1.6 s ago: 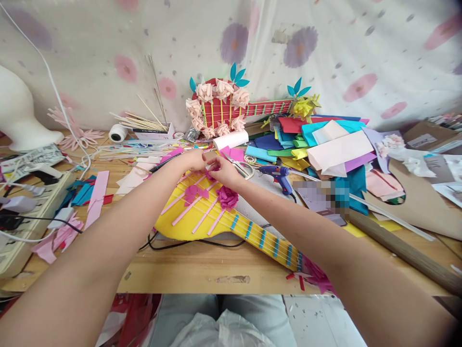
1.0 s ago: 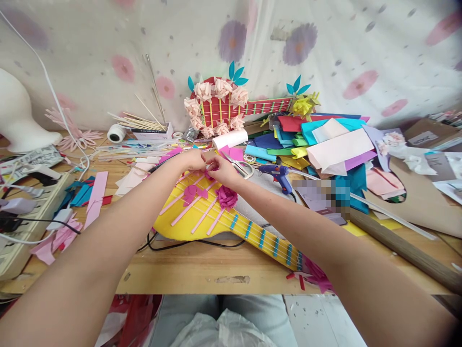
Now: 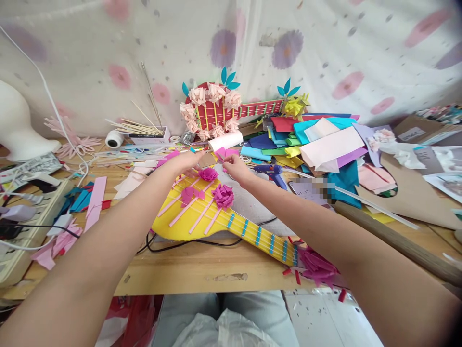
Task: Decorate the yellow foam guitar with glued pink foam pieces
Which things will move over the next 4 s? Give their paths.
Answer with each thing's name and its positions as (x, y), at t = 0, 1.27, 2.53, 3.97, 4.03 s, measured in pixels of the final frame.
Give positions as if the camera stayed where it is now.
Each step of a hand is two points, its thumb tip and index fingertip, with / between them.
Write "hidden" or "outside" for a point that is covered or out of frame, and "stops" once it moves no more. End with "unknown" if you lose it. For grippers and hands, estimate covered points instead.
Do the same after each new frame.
blue hot glue gun: (271, 172) (271, 172) (273, 172) (229, 167) (229, 167)
left hand: (206, 151)/(203, 159) (152, 175)/(148, 172) (200, 184)/(200, 179) (199, 180)/(189, 178) (199, 180)/(189, 178)
right hand: (223, 165)/(224, 162) (238, 190)/(238, 195) (268, 182)/(274, 180) (225, 176)/(237, 180) (225, 176)/(237, 180)

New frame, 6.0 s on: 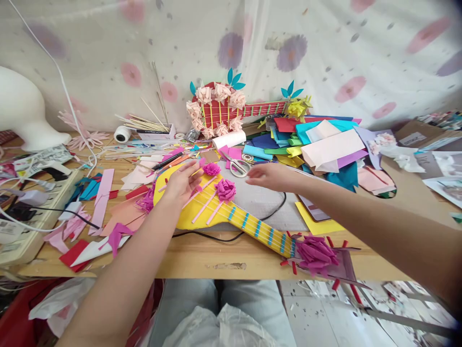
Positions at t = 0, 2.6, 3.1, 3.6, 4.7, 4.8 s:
pink foam petal: (202, 163) (210, 163) (211, 168) (212, 169) hidden hidden
left hand: (199, 167)/(197, 163) (215, 170)/(213, 152) (215, 178)/(216, 154) (212, 177)/(218, 155) unknown
right hand: (246, 184)/(252, 179) (215, 172)/(213, 170) (218, 169)/(219, 168) (221, 170)/(222, 167) (236, 202)/(237, 195) (235, 196)/(235, 189)

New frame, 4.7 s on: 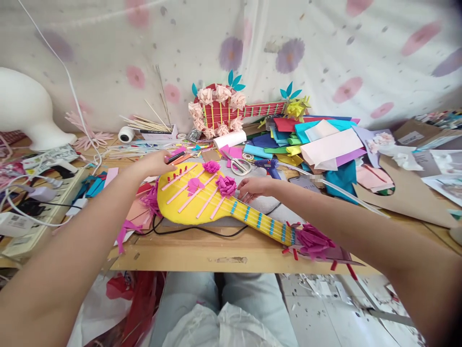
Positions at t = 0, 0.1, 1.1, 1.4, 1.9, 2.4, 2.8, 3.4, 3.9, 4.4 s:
blue hot glue gun: (269, 166) (269, 166) (269, 166) (269, 166) (269, 165) (268, 159) (267, 153) (236, 154) stops
pink foam petal: hidden hidden hidden hidden hidden (197, 179) (200, 168) (205, 168) stops
right hand: (237, 198)/(238, 191) (236, 193)/(236, 186) (236, 176)/(237, 171) (249, 180)/(249, 176) (271, 188)/(281, 191) unknown

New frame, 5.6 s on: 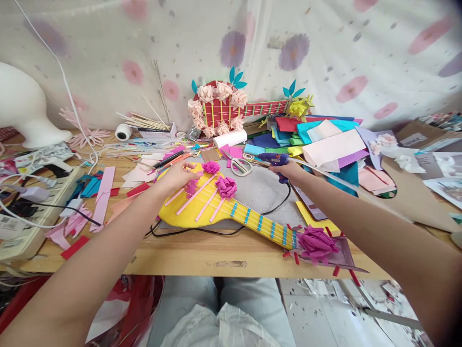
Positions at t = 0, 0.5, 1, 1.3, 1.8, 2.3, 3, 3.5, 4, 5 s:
pink foam petal: (199, 174) (200, 175) (201, 176) (206, 154) (215, 154) (215, 165) (213, 163) stops
left hand: (203, 177)/(195, 169) (203, 177)/(196, 169) (204, 178)/(196, 169) (206, 156)/(199, 154) (216, 152)/(209, 150) (217, 174)/(218, 150) (216, 168)/(212, 150) (215, 167)/(209, 152) stops

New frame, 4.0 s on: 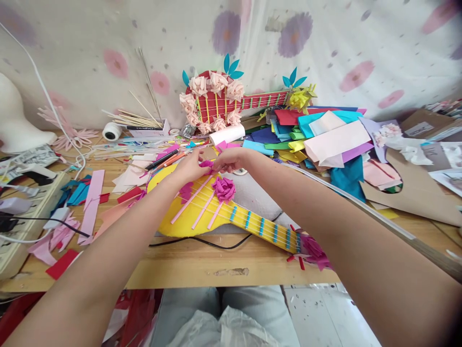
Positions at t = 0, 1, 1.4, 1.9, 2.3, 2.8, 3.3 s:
left hand: (212, 169)/(205, 152) (211, 167)/(203, 153) (216, 174)/(207, 153) (212, 174)/(209, 151) (211, 175)/(211, 152) (180, 161)/(176, 152) (162, 201)/(154, 203)
right hand: (211, 174)/(212, 170) (212, 168)/(211, 167) (214, 166)/(213, 167) (217, 166)/(218, 163) (226, 175)/(227, 169) (237, 186)/(239, 183) (250, 226)/(242, 217)

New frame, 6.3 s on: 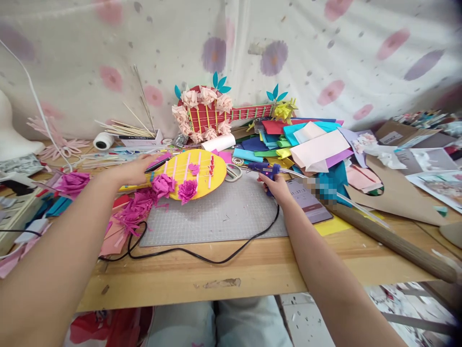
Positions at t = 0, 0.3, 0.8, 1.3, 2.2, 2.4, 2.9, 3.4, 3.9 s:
blue hot glue gun: (268, 173) (265, 172) (264, 170) (263, 170) (250, 158) (239, 162) (222, 169) stops
pink foam petal: hidden hidden (195, 168) (196, 167) (191, 164) (190, 179) (186, 182) (188, 181) (190, 181)
right hand: (259, 174)/(260, 179) (257, 175)/(259, 181) (256, 176)/(258, 182) (256, 177)/(258, 183) (245, 166)/(245, 177) (233, 170)/(235, 185) (215, 179)/(225, 191) stops

